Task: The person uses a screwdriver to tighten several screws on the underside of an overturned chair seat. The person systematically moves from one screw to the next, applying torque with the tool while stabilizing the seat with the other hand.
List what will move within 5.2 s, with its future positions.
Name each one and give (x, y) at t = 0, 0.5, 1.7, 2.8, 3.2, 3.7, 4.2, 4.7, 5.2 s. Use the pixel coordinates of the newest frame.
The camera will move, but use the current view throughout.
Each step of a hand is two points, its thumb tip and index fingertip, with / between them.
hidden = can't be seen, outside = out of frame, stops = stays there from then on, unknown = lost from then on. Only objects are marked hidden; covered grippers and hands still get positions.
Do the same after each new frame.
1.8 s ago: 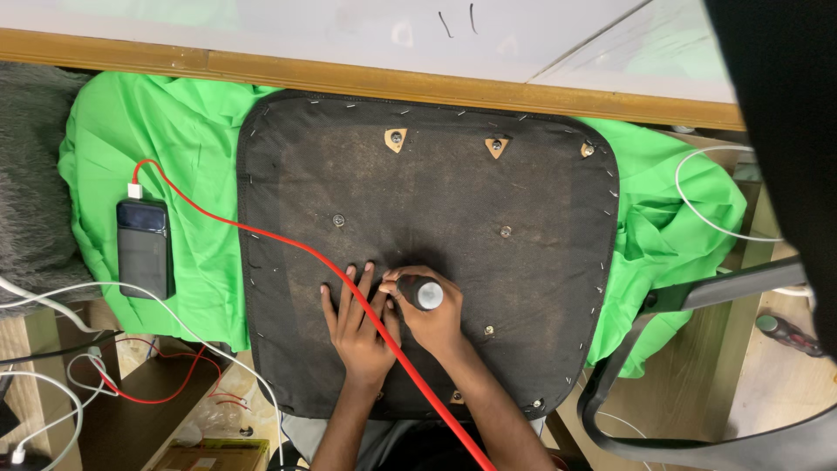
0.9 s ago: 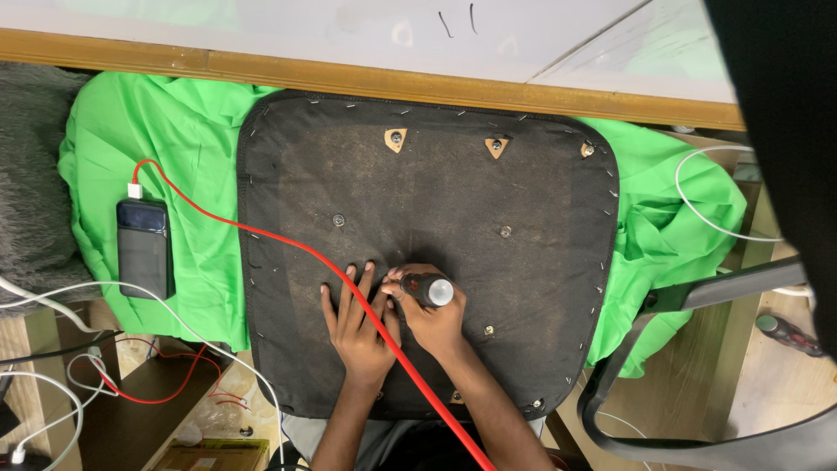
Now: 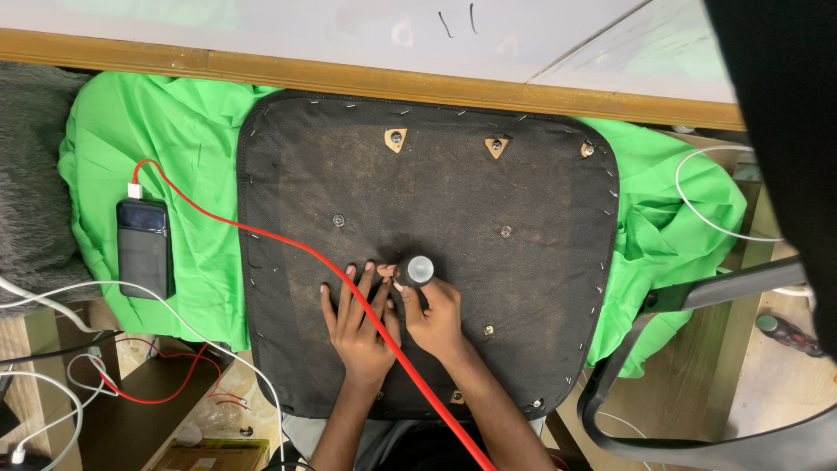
red and black screwdriver: (413, 272) (432, 288) (416, 266) (400, 284) (381, 279) (411, 280) (412, 291) (428, 293) (419, 300)

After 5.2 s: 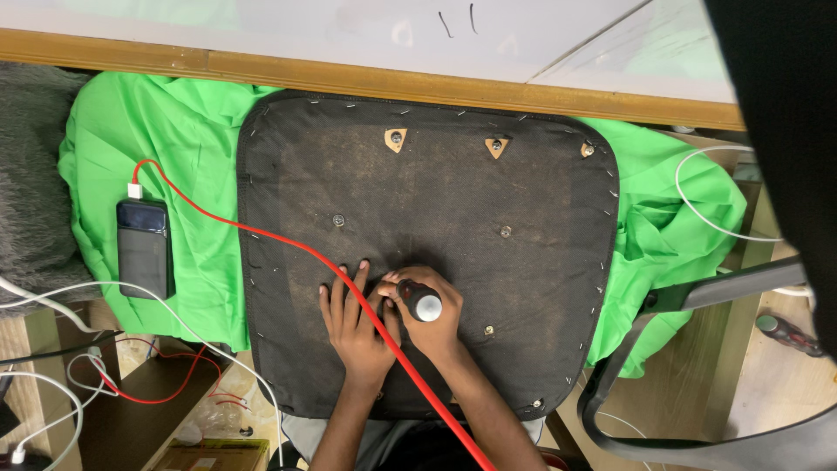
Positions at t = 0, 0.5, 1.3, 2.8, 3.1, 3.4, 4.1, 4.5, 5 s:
red and black screwdriver: (418, 300) (390, 297) (410, 299) (388, 279) (377, 285) (416, 251) (428, 282) (419, 281) (411, 290)

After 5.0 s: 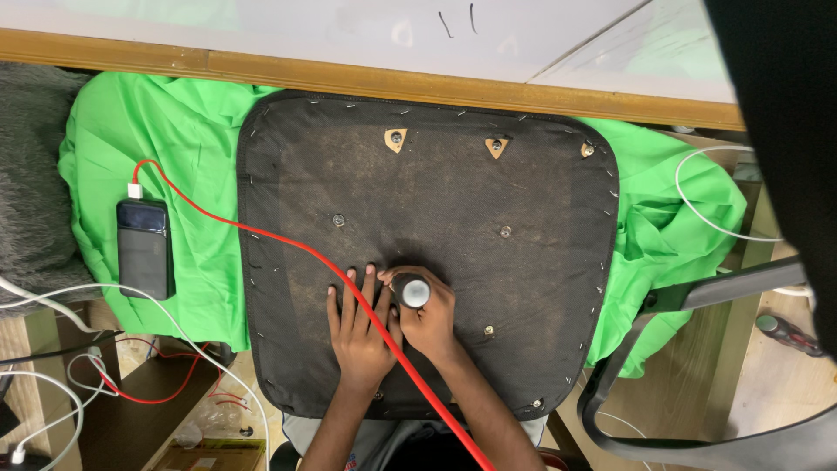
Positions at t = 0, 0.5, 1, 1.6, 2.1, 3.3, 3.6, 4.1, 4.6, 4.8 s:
red and black screwdriver: (411, 290) (416, 306) (426, 304) (455, 308) (504, 267) (410, 292) (391, 304) (350, 300) (383, 282) (476, 280)
left hand: (389, 307)/(383, 285) (391, 309)/(387, 286) (391, 309)/(385, 283) (401, 309)/(389, 279) (388, 309)/(376, 282) (389, 310)/(389, 301) (400, 309)/(386, 296) (397, 305)/(385, 297) (400, 313)/(387, 296) (400, 316)/(399, 295)
right hand: (401, 283)/(389, 276) (393, 291)/(391, 285) (404, 285)/(395, 281) (410, 280)/(409, 282) (429, 273)/(434, 270) (398, 279)/(390, 275) (391, 291)/(381, 276) (380, 285)/(374, 282) (393, 276)/(390, 274) (415, 276)/(421, 276)

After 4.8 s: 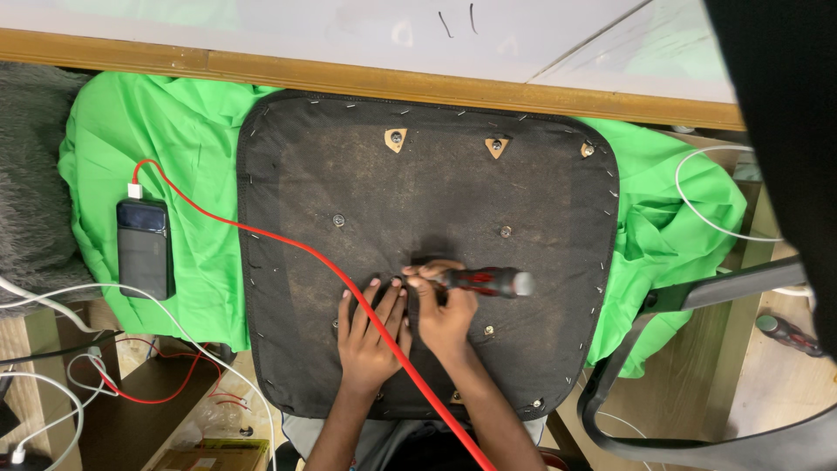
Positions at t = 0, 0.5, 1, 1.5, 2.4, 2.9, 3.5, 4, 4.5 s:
red and black screwdriver: (477, 280) (616, 259) (571, 271) (561, 248) (555, 260) (570, 245) (502, 176) (506, 169) (603, 209)
left hand: (401, 315)/(400, 295) (421, 296)/(416, 268) (418, 294)/(418, 266) (418, 299)/(417, 264) (410, 309)/(409, 280) stops
right hand: (416, 276)/(422, 276) (535, 238)/(550, 235) (516, 235)/(521, 239) (508, 230)/(516, 232) (505, 233)/(511, 230) (514, 231)/(519, 230) (517, 235)/(507, 226) (467, 219)/(486, 203) (544, 230)/(558, 204)

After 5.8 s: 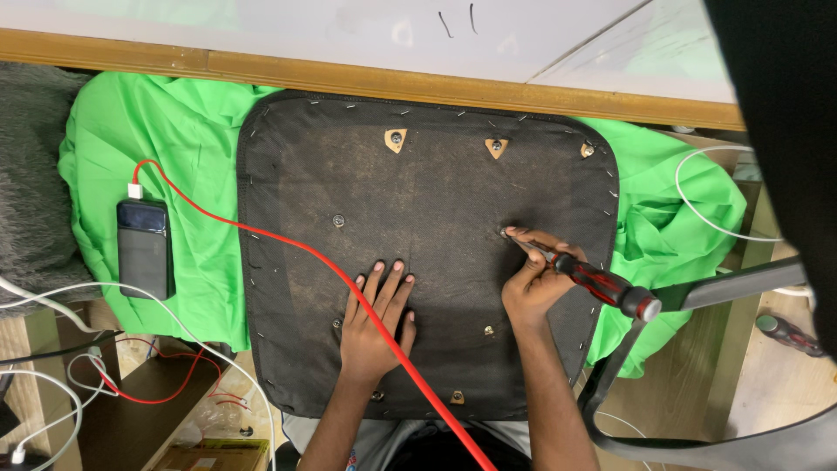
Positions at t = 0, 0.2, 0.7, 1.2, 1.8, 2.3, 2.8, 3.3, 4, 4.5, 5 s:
red and black screwdriver: (591, 280) (579, 266) (528, 237) (531, 262) (568, 247) (581, 237) (564, 238) (562, 238) (516, 273) (588, 265) (584, 253)
right hand: (534, 246)/(554, 237) (525, 236)/(526, 234) (499, 230)/(508, 228) (501, 236)/(501, 233) (510, 234)/(518, 219) (516, 231)/(526, 229) (518, 232)/(516, 226) (509, 230)/(519, 232) (497, 238)/(509, 236) (514, 236)/(517, 233) (510, 230)/(517, 231)

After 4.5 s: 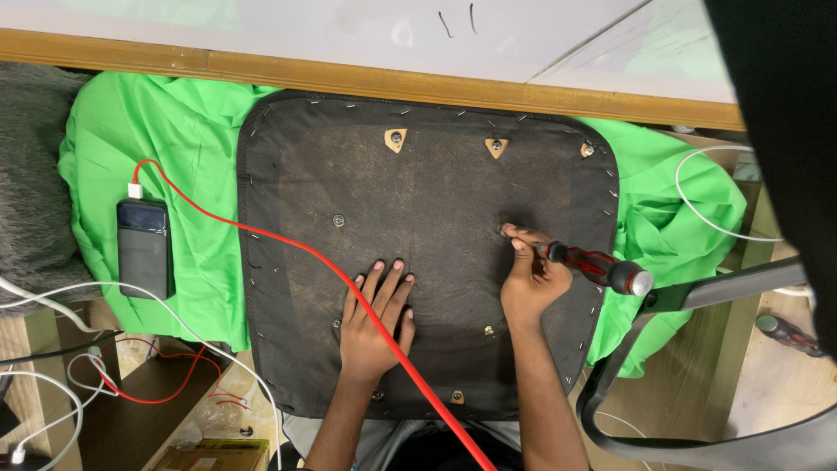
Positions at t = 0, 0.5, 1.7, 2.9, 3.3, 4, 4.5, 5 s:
red and black screwdriver: (588, 264) (585, 252) (561, 247) (589, 245) (581, 242) (549, 263) (521, 268) (552, 260)
right hand: (515, 235)/(518, 232) (511, 230)/(518, 230) (514, 231)/(512, 227) (525, 234)/(530, 228) (521, 233)/(523, 227) (509, 240)/(511, 236) (497, 237)/(506, 235) (504, 236)/(511, 235)

